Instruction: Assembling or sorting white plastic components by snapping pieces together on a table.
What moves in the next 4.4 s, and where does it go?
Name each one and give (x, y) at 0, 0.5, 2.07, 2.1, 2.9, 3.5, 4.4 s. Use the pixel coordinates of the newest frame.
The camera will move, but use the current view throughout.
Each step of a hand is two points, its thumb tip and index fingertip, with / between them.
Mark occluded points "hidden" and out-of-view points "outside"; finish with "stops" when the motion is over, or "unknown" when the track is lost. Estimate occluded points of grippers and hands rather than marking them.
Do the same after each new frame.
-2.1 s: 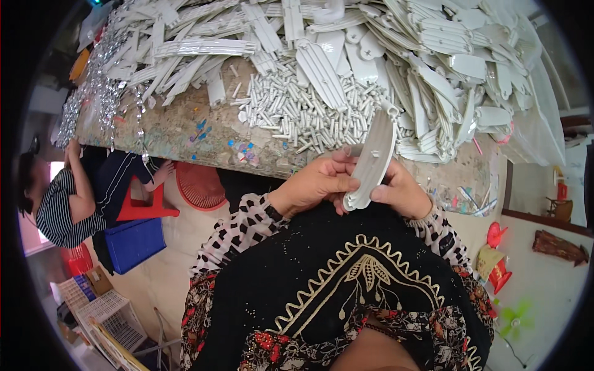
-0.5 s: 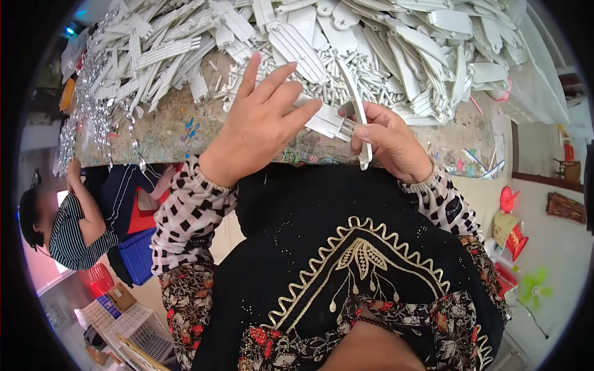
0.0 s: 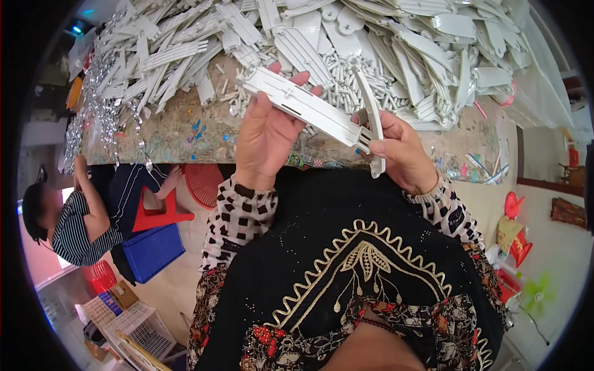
curved white plastic plate: (371, 121) (339, 108) (332, 119) (331, 117) (350, 178) (316, 155) (323, 149)
straight ribbed white plastic strip: (304, 106) (315, 111) (342, 109) (340, 110) (361, 166) (320, 152) (325, 149)
left hand: (261, 90)/(274, 65) (263, 85)/(294, 59) (337, 125)/(332, 91) (334, 121)/(330, 92) (357, 186)/(355, 164) (313, 168)/(304, 156) (308, 160)/(305, 155)
right hand: (373, 143)/(354, 118) (350, 153)/(355, 96) (342, 169)/(345, 109) (343, 168)/(345, 110) (375, 176)/(372, 161) (352, 131)/(356, 122) (352, 147)/(347, 139)

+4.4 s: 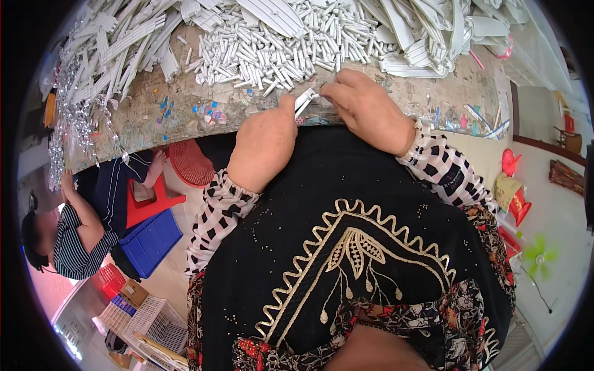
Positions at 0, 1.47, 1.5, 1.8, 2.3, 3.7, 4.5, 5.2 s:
curved white plastic plate: (303, 105) (298, 116) (298, 117) (289, 117) (369, 86) (497, 110) (489, 69) (501, 85)
straight ribbed white plastic strip: (299, 99) (295, 112) (295, 112) (284, 109) hidden hidden (475, 65) (477, 81)
left hand: (286, 119)/(283, 113) (287, 125)/(285, 116) (287, 126)/(285, 115) (287, 123)/(278, 106) (382, 73)/(369, 44) (303, 94)/(312, 90) (306, 103)/(315, 96) (309, 107)/(317, 98)
right hand: (335, 99)/(328, 90) (258, 84)/(266, 82) (257, 85)/(266, 84) (269, 66)/(275, 56) (381, 135)/(373, 119) (504, 127)/(507, 127) (512, 127)/(473, 103) (517, 165)/(482, 123)

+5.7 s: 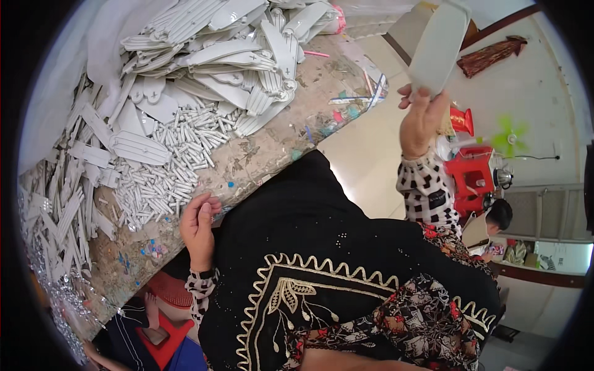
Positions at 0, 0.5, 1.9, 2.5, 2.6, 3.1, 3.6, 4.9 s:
curved white plastic plate: (438, 48) (331, 68) hidden hidden hidden hidden hidden hidden
curved white plastic plate: (142, 149) (142, 149) (134, 149) (193, 197) (204, 205) (186, 198) (228, 201) (256, 145)
left hand: (205, 204)/(209, 195) (207, 204)/(208, 195) (216, 203)/(216, 193) (199, 207)/(204, 196) (194, 207)/(203, 198) (165, 204)/(176, 189) (192, 194)/(209, 180) (107, 130)/(91, 132)
right hand: (420, 87)/(416, 77) (360, 101)/(351, 96) (145, 156)/(135, 127) (203, 208)/(182, 175) (219, 220)/(195, 187) (201, 188)/(185, 177) (218, 227)/(182, 181) (259, 160)/(243, 138)

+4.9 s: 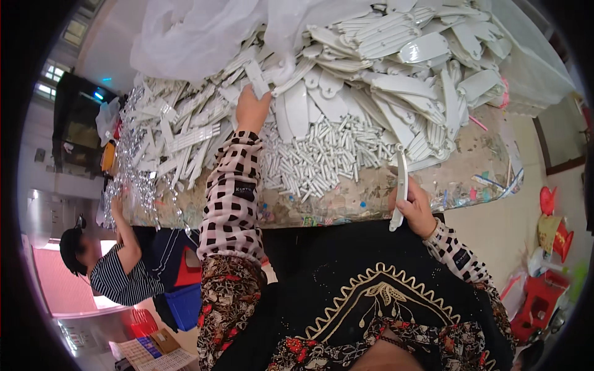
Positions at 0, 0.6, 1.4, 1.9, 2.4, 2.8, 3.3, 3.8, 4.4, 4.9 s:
curved white plastic plate: (402, 185) (400, 185) (327, 190) (350, 190) (350, 196) (352, 200) (348, 200) (334, 194) (330, 188) (333, 195)
straight ribbed white plastic strip: (257, 80) (292, 148) (316, 229) (317, 198) (329, 206) (331, 209) (331, 210) (320, 204) (312, 181) (319, 198)
left hand: (268, 92)/(249, 85) (290, 176)/(272, 144) (313, 181)/(345, 183) (294, 166)/(329, 153) (322, 200)/(329, 163) (329, 207)/(334, 166) (329, 203)/(335, 170) (320, 195)/(326, 165) (321, 189)/(323, 158) (334, 205)/(331, 175)
right hand: (399, 200)/(393, 171) (395, 195)/(390, 169) (346, 231)/(324, 188) (353, 226)/(348, 179) (351, 231)/(348, 181) (353, 230)/(356, 172) (348, 228)/(354, 174) (336, 225)/(344, 170) (324, 220)/(343, 162) (354, 214)/(349, 180)

